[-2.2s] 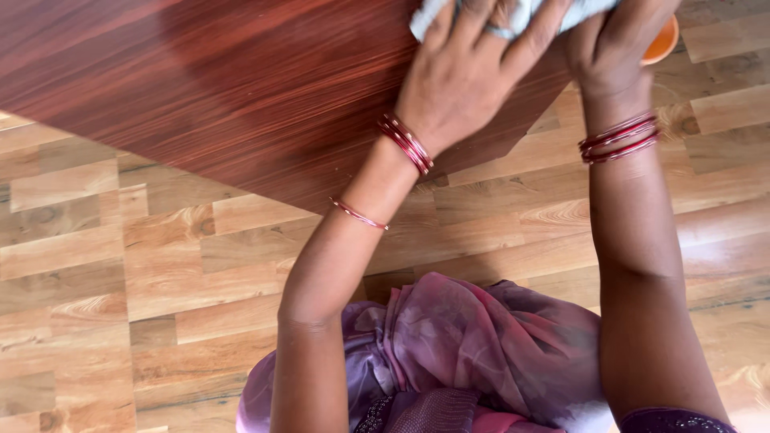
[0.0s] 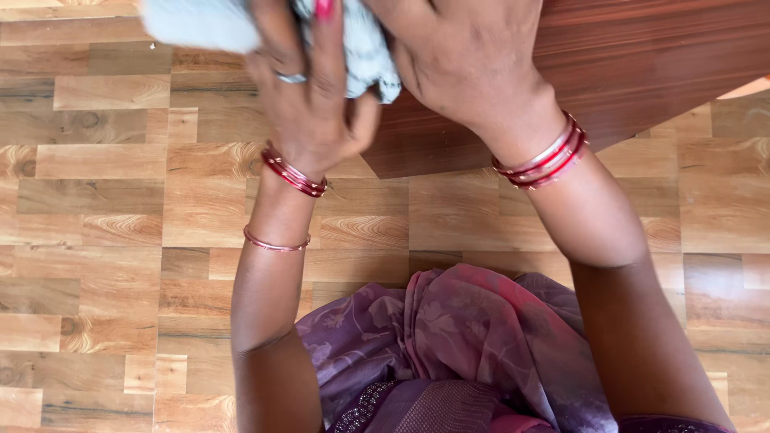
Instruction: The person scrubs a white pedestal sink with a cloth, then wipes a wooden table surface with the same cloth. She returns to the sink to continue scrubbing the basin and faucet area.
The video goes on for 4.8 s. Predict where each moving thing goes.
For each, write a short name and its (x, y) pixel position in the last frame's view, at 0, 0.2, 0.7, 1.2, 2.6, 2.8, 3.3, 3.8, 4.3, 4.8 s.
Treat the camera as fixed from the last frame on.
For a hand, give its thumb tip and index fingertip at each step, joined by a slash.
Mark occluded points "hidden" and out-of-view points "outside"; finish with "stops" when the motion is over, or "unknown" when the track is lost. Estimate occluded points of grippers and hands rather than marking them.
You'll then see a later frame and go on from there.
white checked cleaning cloth: (289, 36) (381, 62) (404, 91) (468, 50) (582, 54) (515, 97) (399, 21) (656, 86) (545, 135) (603, 14)
left hand: (362, 82)/(324, 24) (397, 132)/(372, 86) (380, 126)/(405, 112) (437, 89)/(475, 54) (543, 90)/(602, 54) (471, 136)/(510, 112) (428, 79)/(415, 30) (598, 121)/(639, 106) (507, 160)/(533, 145) (609, 57)/(688, 8)
right hand: (404, 27)/(380, 9) (403, 89)/(391, 68) (448, 111)/(417, 101) (528, 65)/(507, 34) (593, 93)/(643, 43) (518, 120)/(525, 90) (465, 52)/(444, 23) (667, 103)/(696, 67) (526, 171)/(561, 142) (654, 41)/outside

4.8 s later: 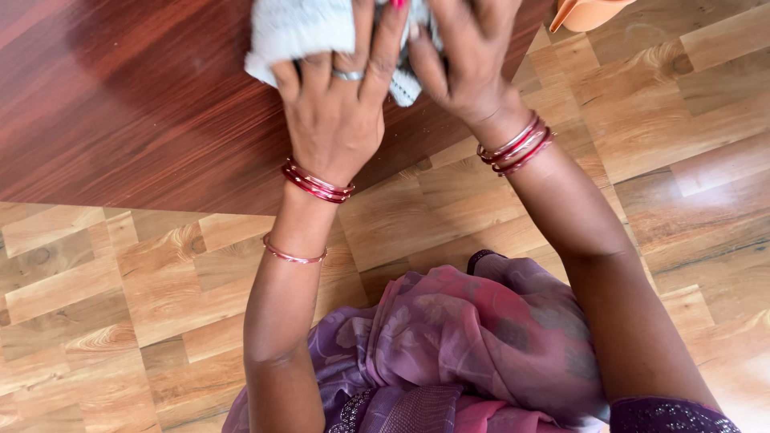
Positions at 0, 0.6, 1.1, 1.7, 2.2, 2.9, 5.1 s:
white checked cleaning cloth: (349, 34) (386, 118) (309, 88) (306, 92) (274, 110) (269, 86) (198, 121)
left hand: (369, 65)/(391, 11) (358, 163)/(379, 133) (288, 144)/(295, 105) (288, 141)/(288, 99) (287, 147)/(285, 106) (269, 127)/(271, 97) (195, 144)/(162, 123)
right hand: (418, 37)/outside (403, 146)/(399, 123) (326, 119)/(306, 102) (349, 105)/(317, 83) unknown

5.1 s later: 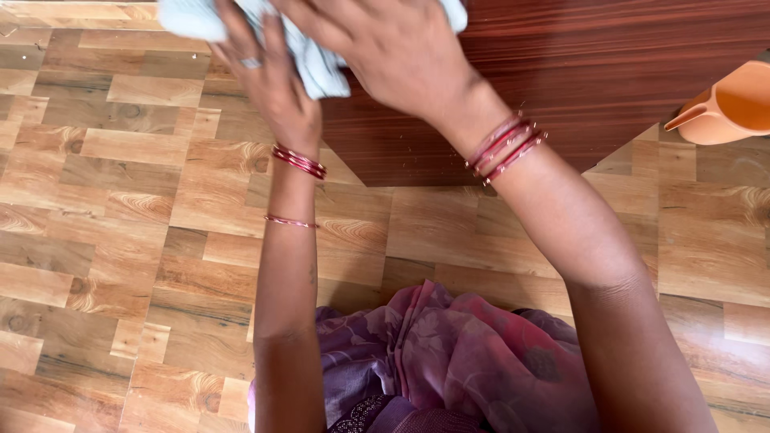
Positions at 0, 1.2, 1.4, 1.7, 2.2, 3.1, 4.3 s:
white checked cleaning cloth: (301, 30) (379, 110) (400, 46) (460, 48) (484, 91) (474, 110) (510, 9)
left hand: (288, 50)/(273, 15) (345, 139)/(365, 116) (358, 85)/(382, 64) (426, 73)/(455, 43) (445, 132)/(468, 105) (440, 143)/(458, 120) (462, 63)/(500, 33)

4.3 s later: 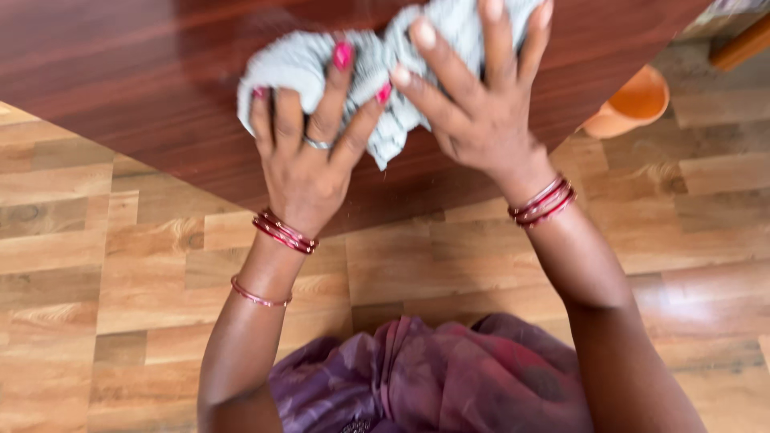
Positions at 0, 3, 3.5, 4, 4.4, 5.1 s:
white checked cleaning cloth: (383, 72) (166, 2) outside outside outside hidden
left hand: (353, 119)/(377, 92) (150, 54)/outside (48, 29)/outside outside (146, 4)/outside unknown
right hand: (433, 96)/(397, 70) (259, 11)/outside unknown

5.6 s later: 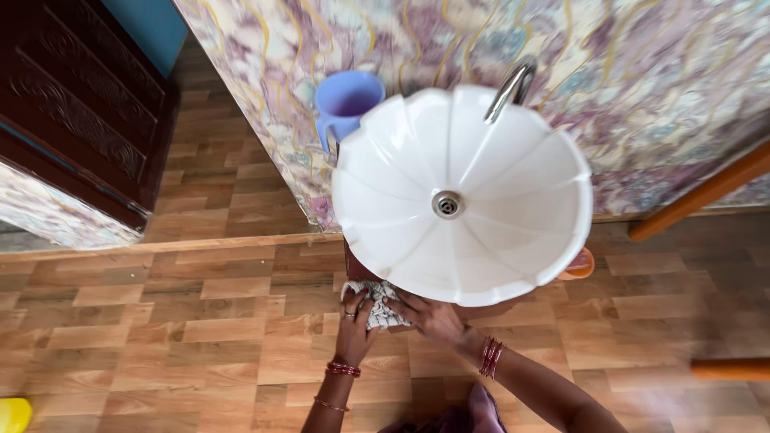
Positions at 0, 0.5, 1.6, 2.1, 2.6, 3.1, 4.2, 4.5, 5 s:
white checked cleaning cloth: (378, 303) (460, 233) (437, 250) (414, 167) (513, 240) (493, 156) (441, 227) (363, 234) (349, 205)
left hand: (377, 321)/(371, 297) (455, 255)/(449, 214) (427, 282)/(420, 262) (402, 194)/(400, 167) (488, 288)/(501, 259) (477, 199)/(482, 175) (427, 257)/(427, 243) (361, 248)/(349, 236) (348, 225)/(340, 206)
right hand: (412, 301)/(385, 296) (486, 253)/(476, 217) (464, 260)/(451, 243) (432, 173)/(414, 157) (531, 251)/(520, 220) (506, 154)/(499, 134) (457, 235)/(443, 213) (379, 263)/(371, 235) (373, 232)/(360, 210)

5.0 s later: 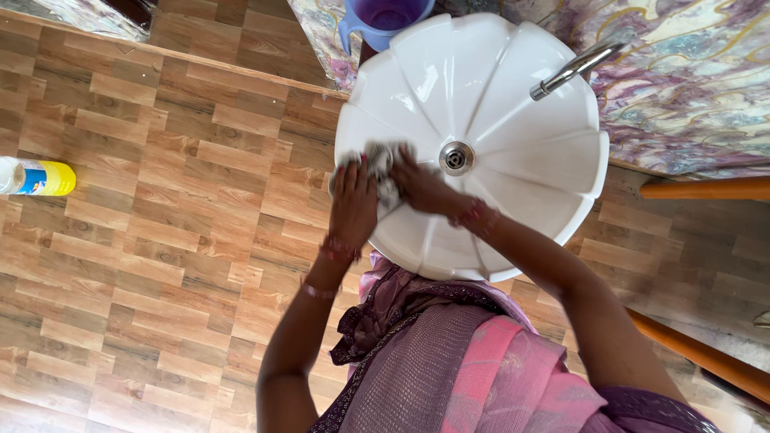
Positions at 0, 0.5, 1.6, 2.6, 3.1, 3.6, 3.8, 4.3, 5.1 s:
white checked cleaning cloth: (378, 171) (351, 172) (413, 241) (562, 224) (577, 216) (598, 158) (574, 130) (529, 163) (521, 41)
left hand: (378, 196)/(370, 175) (345, 182)/(338, 164) (406, 257)/(411, 244) (559, 264)/(571, 224) (570, 262)/(577, 219) (595, 186)/(586, 146) (571, 155)/(563, 129) (519, 189)/(517, 176) (508, 73)/(516, 37)
right hand: (400, 195)/(388, 172) (371, 193)/(359, 165) (446, 253)/(434, 241) (598, 233)/(589, 209) (600, 230)/(602, 205) (625, 156)/(627, 115) (601, 119)/(599, 92) (546, 153)/(541, 134) (530, 65)/(534, 28)

